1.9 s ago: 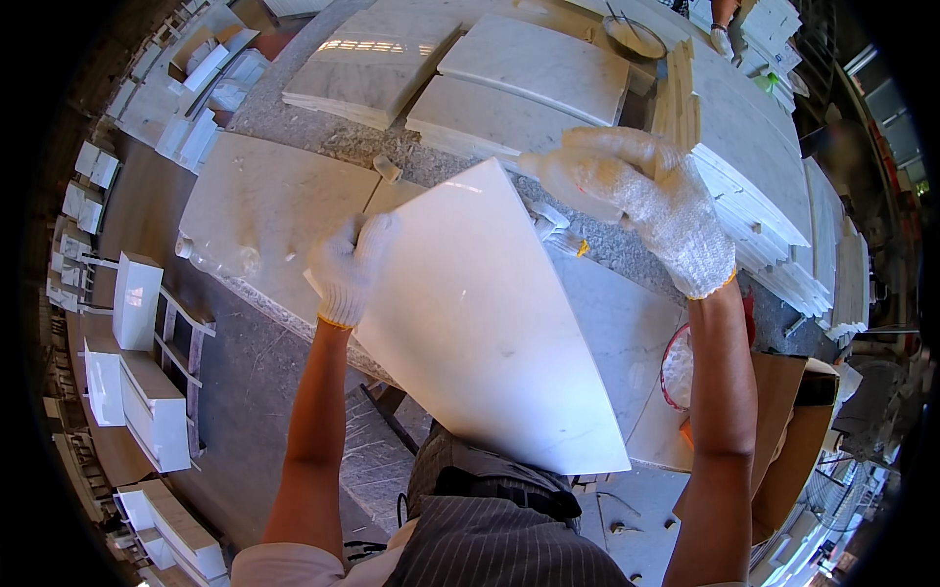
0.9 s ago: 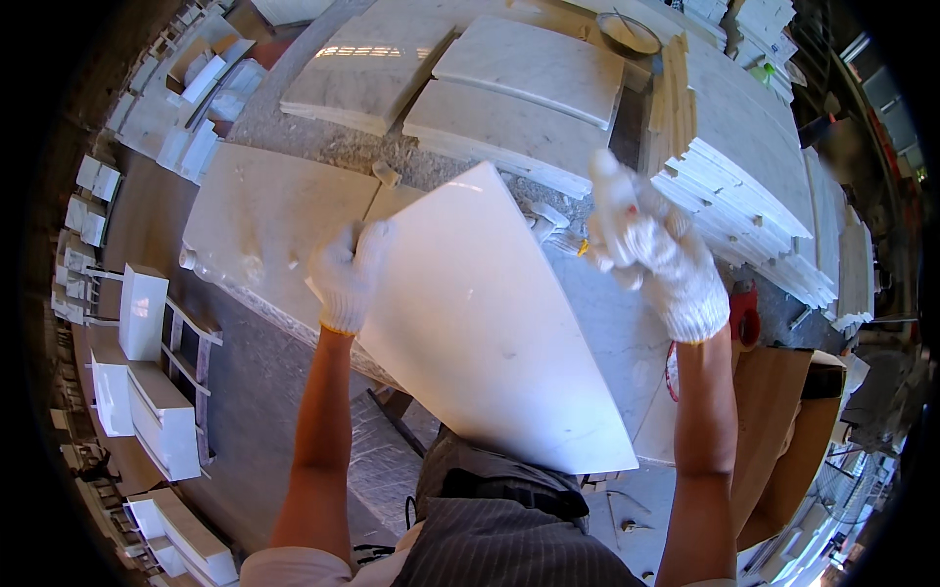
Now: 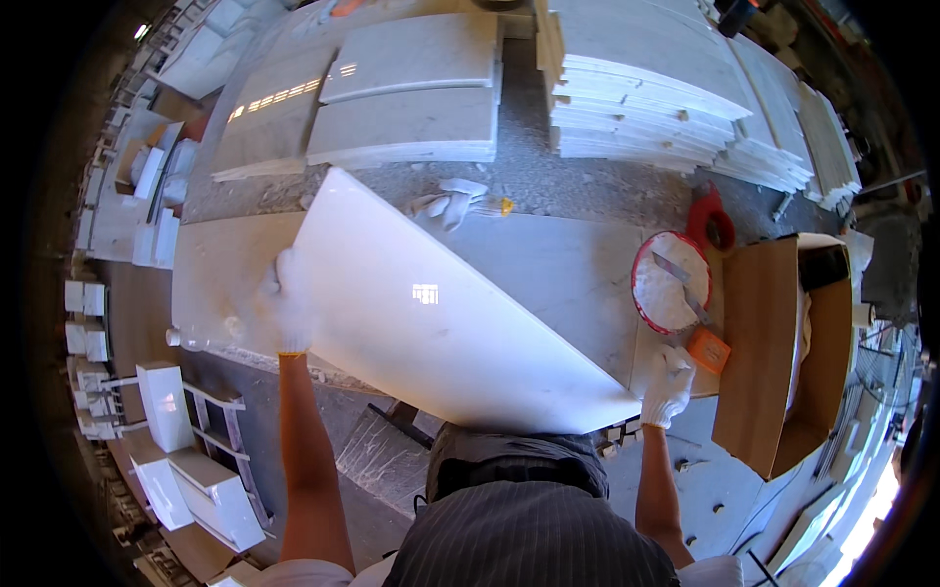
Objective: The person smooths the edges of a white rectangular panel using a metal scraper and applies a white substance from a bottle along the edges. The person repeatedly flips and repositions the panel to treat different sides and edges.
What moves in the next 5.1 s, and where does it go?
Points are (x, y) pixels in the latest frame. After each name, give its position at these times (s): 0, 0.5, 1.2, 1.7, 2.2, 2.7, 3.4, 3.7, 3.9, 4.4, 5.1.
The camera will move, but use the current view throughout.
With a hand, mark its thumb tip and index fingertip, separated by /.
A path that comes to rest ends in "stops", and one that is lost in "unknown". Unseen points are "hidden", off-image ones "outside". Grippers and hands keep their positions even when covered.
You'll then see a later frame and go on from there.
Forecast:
white rectangular marble panel: (433, 323) (423, 317) (416, 318) (427, 305) (446, 224) (480, 291) (455, 343) (462, 343) (462, 341) (459, 334) (470, 330)
left hand: (285, 256)/(299, 262) (295, 253)/(301, 264) (401, 409)/(389, 408) (451, 398)/(456, 394) (390, 397)/(387, 389) (303, 292)/(300, 274) (396, 273)/(386, 253) (414, 274)/(402, 253) (409, 274)/(394, 252) (411, 272)/(382, 252) (506, 373)/(524, 349)
right hand: (662, 357)/(677, 351) (593, 374)/(624, 347) (462, 306)/(491, 297) (482, 296)/(511, 288) (653, 258)/(639, 234) (547, 406)/(545, 401) (477, 414)/(469, 425) (484, 409)/(477, 420) (484, 407)/(479, 418) (518, 441)/(517, 444) (675, 277)/(682, 272)

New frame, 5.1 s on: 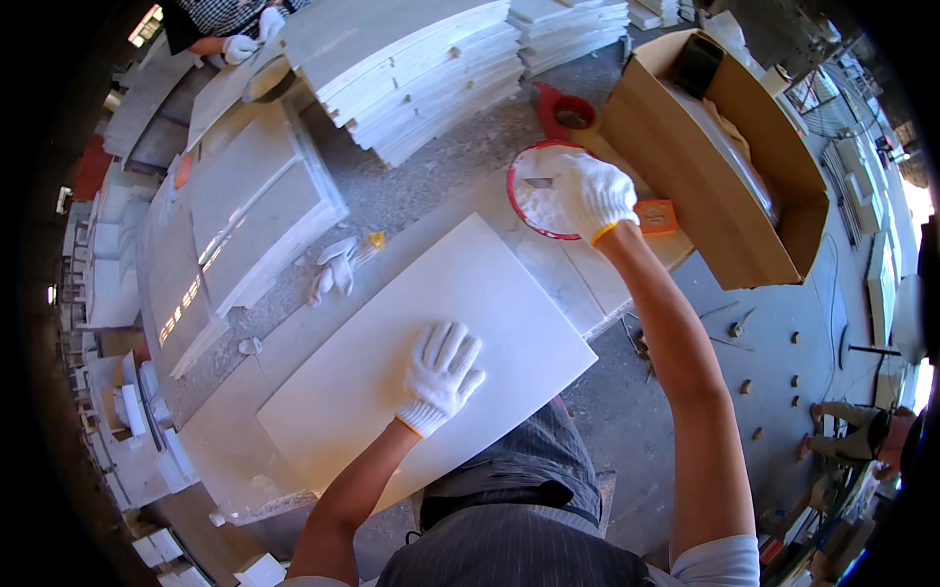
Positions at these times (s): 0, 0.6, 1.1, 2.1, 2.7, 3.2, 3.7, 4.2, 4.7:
white rectangular marble panel: (419, 360) (417, 361) (417, 362) (415, 392) (418, 397) (430, 389) (445, 377) (436, 380) (440, 385)
flat metal scraper blade: (545, 182) (549, 215) (552, 218) (610, 370) (607, 367) (651, 374) (667, 366) stops
left hand: (478, 374)/(474, 343) (479, 370)/(474, 343) (476, 367)/(472, 341) (504, 374)/(493, 350) (518, 385)/(507, 357) (578, 380)/(572, 331) (614, 403)/(614, 352) (595, 438)/(604, 395) (595, 415)/(601, 373)
right hand: (551, 184)/(557, 174) (574, 224)/(571, 218) (577, 235)/(576, 228) (634, 383)/(630, 374) (631, 385)/(630, 374) (661, 408)/(654, 390) (674, 401)/(664, 387) (673, 413)/(669, 400) (674, 403)/(672, 381)

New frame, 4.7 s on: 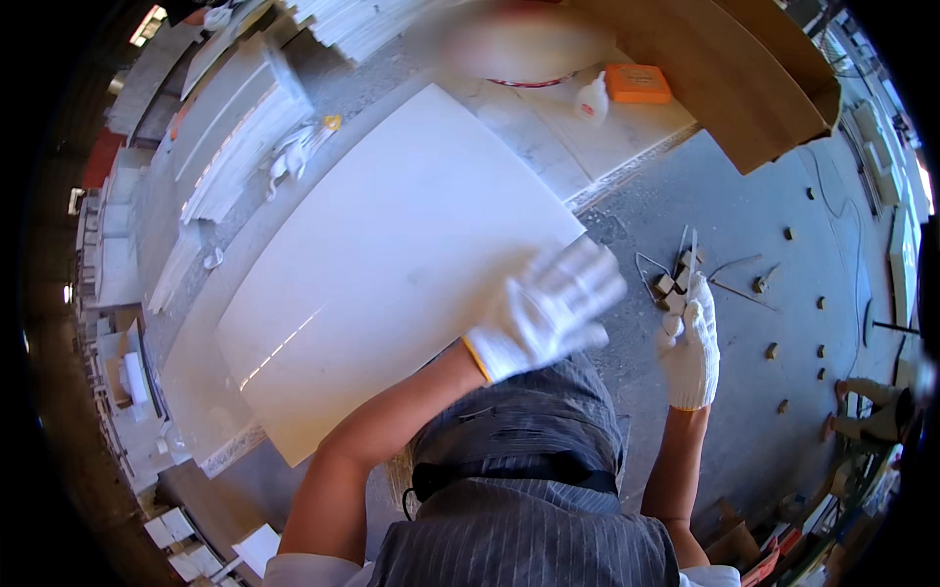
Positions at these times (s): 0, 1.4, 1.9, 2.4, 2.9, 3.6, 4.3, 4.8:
white rectangular marble panel: (385, 267) (401, 246) (402, 247) (404, 250) (399, 255) stops
flat metal scraper blade: (689, 260) (551, 218) (554, 215) (563, 210) (564, 210) (568, 216) (563, 212) (560, 216)
left hand: (592, 319)/(596, 259) (535, 183)/(535, 153) (535, 183)/(536, 151) (535, 178)/(535, 147) stops
right hand: (700, 304)/(694, 280) (591, 218)/(575, 206) (599, 222)/(579, 206) (600, 231)/(588, 212) (594, 237)/(588, 218) (595, 242)/(592, 220) (588, 247)/(583, 227) (583, 250)/(579, 230)

